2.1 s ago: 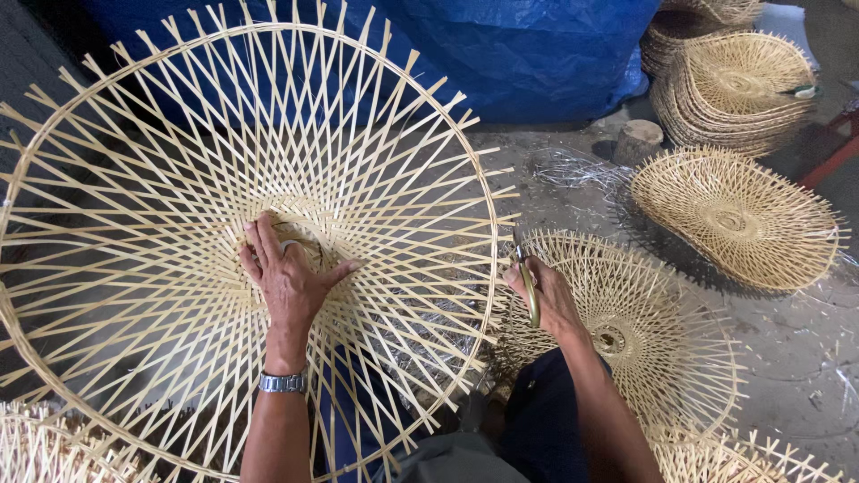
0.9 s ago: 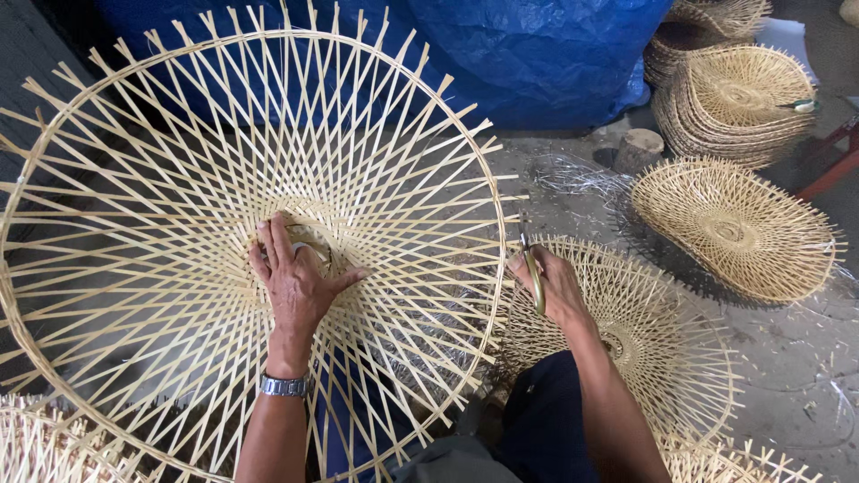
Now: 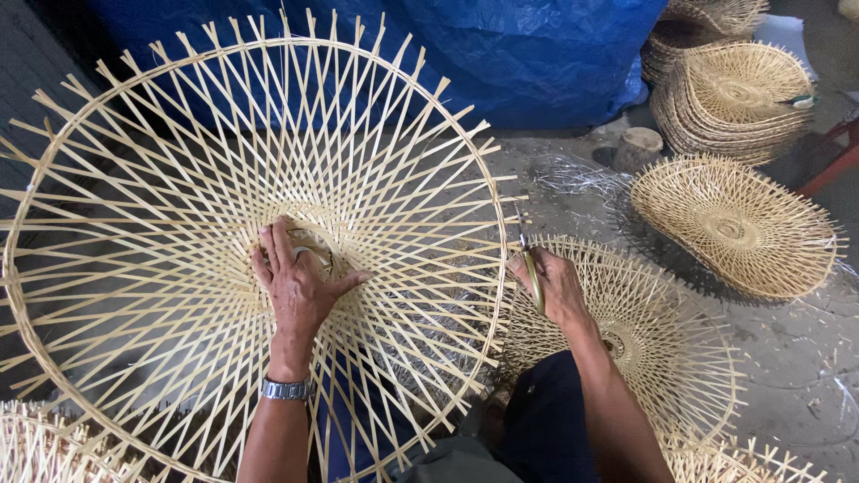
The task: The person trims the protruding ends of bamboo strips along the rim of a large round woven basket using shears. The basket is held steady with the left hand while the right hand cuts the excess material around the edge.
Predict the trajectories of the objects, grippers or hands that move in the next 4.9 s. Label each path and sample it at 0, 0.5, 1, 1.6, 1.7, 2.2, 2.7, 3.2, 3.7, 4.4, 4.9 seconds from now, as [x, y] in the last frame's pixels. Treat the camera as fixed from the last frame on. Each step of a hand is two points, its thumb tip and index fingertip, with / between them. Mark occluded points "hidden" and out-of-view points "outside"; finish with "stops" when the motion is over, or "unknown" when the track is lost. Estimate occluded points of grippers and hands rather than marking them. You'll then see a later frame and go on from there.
metal shears with brass-colored loop handles: [529, 262] [539, 272] [535, 266] [534, 264] [532, 264] [534, 261] [531, 264] [535, 259] [532, 256] [533, 254] [521, 295]
right hand: [516, 263]/[530, 280] [523, 276]/[533, 280] [527, 267]/[534, 283] [525, 266]/[530, 284] [522, 266]/[528, 283] [519, 267]/[530, 285] [517, 277]/[543, 278] [521, 257]/[525, 267] [516, 259]/[534, 275] [517, 259]/[526, 275] [494, 298]/[494, 307]

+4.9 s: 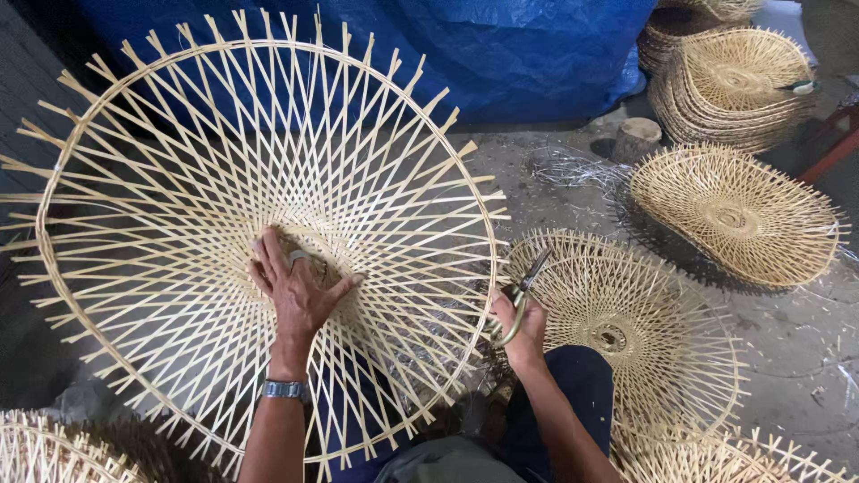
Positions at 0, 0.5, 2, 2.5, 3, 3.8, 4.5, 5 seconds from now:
large round woven bamboo basket: [279, 252] [283, 251] [262, 255] [264, 257] [265, 259] [254, 263] stops
metal shears with brass-colored loop handles: [521, 291] [547, 256] [543, 280] [535, 264] [536, 260] [518, 286] [512, 276] [513, 276]
left hand: [360, 279]/[317, 264] [369, 277]/[320, 268] [351, 279]/[290, 261] [355, 283]/[299, 260] [353, 285]/[300, 264] [346, 281]/[292, 266] [353, 287]/[295, 269] [351, 288]/[296, 276]
right hand: [494, 295]/[495, 304] [517, 270]/[521, 247] [520, 285]/[524, 284] [505, 268]/[508, 259] [508, 270]/[512, 263] [502, 286]/[509, 290] [498, 279]/[508, 285] [500, 279]/[509, 296]

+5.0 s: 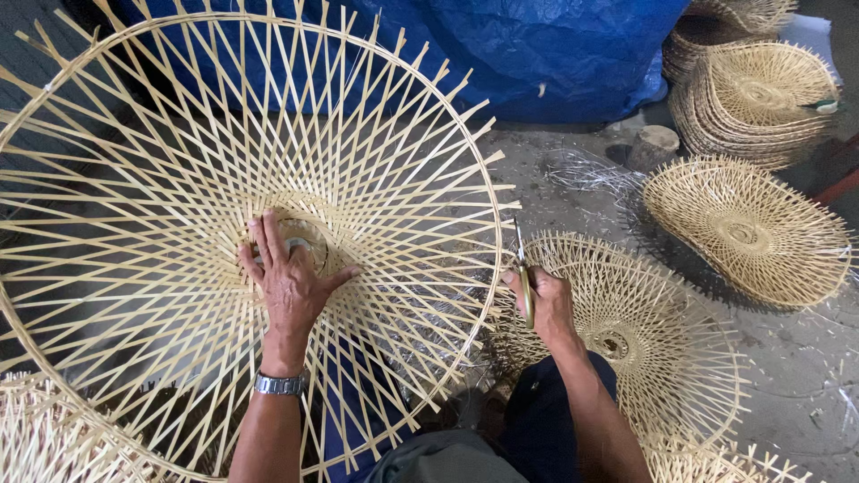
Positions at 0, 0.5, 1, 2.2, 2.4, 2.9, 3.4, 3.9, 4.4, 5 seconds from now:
large round woven bamboo basket: [267, 244] [264, 243] [267, 245] [266, 245] [266, 251] [286, 261] [301, 263] [324, 265] [280, 224] [279, 222]
metal shears with brass-colored loop handles: [523, 271] [522, 272] [521, 266] [524, 267] [530, 272] [557, 248] [541, 243] [547, 239] [562, 266] [538, 258]
left hand: [360, 274]/[305, 259] [357, 277]/[299, 253] [359, 279]/[305, 262] [359, 284]/[305, 263] [357, 286]/[302, 264] [363, 292]/[316, 263] [372, 298]/[326, 276] [386, 288]/[341, 275] [377, 251]/[315, 238] [378, 261]/[315, 234]
right hand: [510, 273]/[518, 291] [506, 272]/[520, 286] [508, 268]/[517, 287] [510, 271]/[524, 289] [512, 275]/[520, 288] [533, 259]/[519, 245] [512, 252]/[494, 240] [521, 253]/[506, 239] [548, 260]/[541, 265] [523, 258]/[533, 271]

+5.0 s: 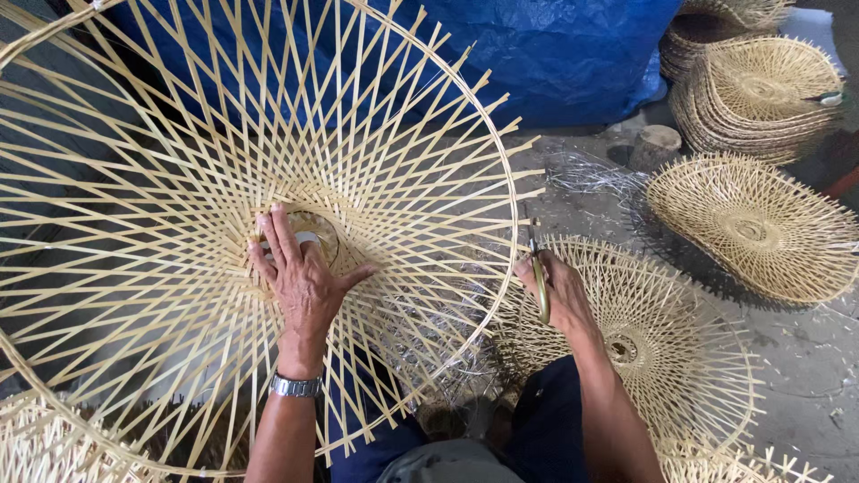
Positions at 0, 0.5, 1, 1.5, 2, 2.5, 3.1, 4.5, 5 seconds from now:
large round woven bamboo basket: [272, 236] [273, 239] [273, 233] [272, 240] [269, 242] [269, 251] [268, 259] [269, 264] [265, 266]
metal shears with brass-colored loop handles: [537, 264] [537, 265] [540, 276] [533, 269] [532, 266] [525, 281] [525, 273] [532, 264] [530, 283]
left hand: [375, 272]/[310, 246] [377, 275]/[313, 252] [372, 269]/[307, 252] [372, 278]/[304, 253] [368, 279]/[304, 264] [365, 290]/[303, 264] [360, 297]/[299, 272] [361, 300]/[303, 286] [356, 306]/[298, 286]
right hand: [522, 266]/[533, 278] [526, 261]/[528, 273] [526, 279]/[528, 296] [521, 262]/[528, 279] [519, 262]/[525, 282] [515, 282]/[519, 297] [511, 265]/[521, 285] [517, 258]/[529, 281] [507, 284]/[513, 287]

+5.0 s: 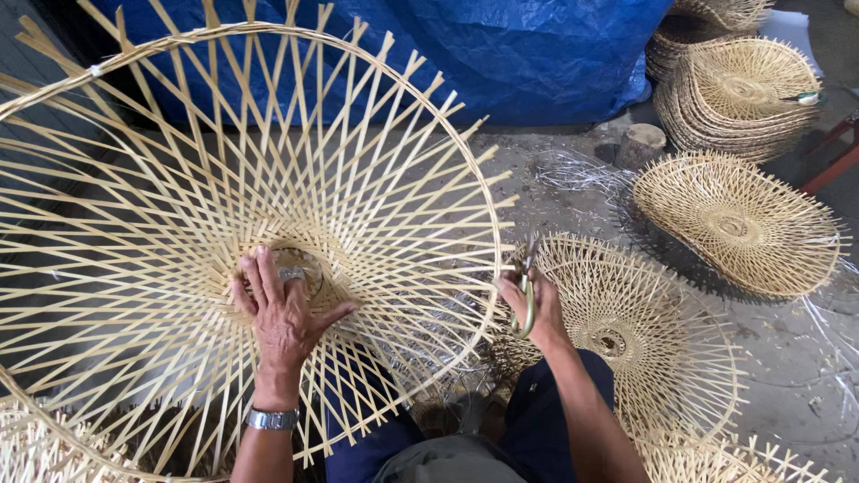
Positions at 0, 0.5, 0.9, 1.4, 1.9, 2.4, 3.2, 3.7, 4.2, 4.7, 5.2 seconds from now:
large round woven bamboo basket: [262, 267] [276, 245] [276, 247] [270, 252] [266, 255] [265, 257] [265, 261] [268, 261] [265, 266] [282, 247] [280, 243]
metal shears with brass-colored loop handles: [525, 283] [560, 298] [543, 281] [536, 274] [539, 276] [538, 279] [532, 269] [539, 271] [527, 270] [560, 285] [544, 273]
left hand: [353, 307]/[295, 287] [366, 281]/[307, 259] [366, 287]/[303, 258] [361, 287]/[299, 262] [355, 293]/[294, 267] [352, 298]/[291, 267] [355, 300]/[296, 274] [355, 303]/[296, 271] [350, 310]/[295, 276] [366, 286]/[306, 262] [366, 287]/[305, 262]
right hand: [502, 284]/[509, 286] [539, 302]/[537, 308] [531, 279]/[533, 290] [522, 276]/[526, 293] [531, 278]/[532, 295] [520, 277]/[535, 291] [520, 273]/[532, 293] [526, 268]/[535, 286] [513, 271]/[523, 291] [545, 286]/[546, 298] [531, 268]/[536, 286]

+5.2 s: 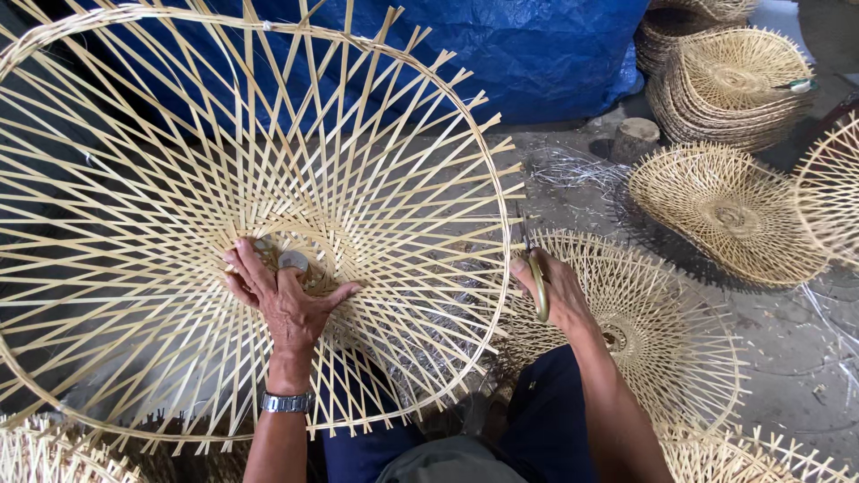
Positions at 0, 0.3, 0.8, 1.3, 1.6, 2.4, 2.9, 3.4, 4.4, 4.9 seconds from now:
large round woven bamboo basket: [268, 247] [268, 246] [262, 255] [263, 262] [262, 262] [293, 272] [263, 224] [267, 232] stops
metal shears with brass-colored loop handles: [534, 267] [531, 264] [538, 283] [521, 272] [520, 268] [512, 318] [544, 297] [525, 274] stops
left hand: [357, 288]/[295, 265] [357, 290]/[292, 263] [347, 297]/[288, 271] [347, 306]/[288, 278] [346, 307]/[289, 282] [358, 294]/[310, 278] [351, 252]/[298, 247] [356, 263]/[299, 252] [353, 267]/[300, 260] [356, 273]/[302, 260]
right hand: [521, 263]/[527, 281] [518, 262]/[523, 280] [523, 279]/[528, 288] [507, 267]/[518, 288] [504, 272]/[518, 289] [488, 319]/[496, 323] [527, 297]/[528, 303] [511, 272]/[514, 280] [507, 278]/[512, 294] [509, 271]/[518, 281]

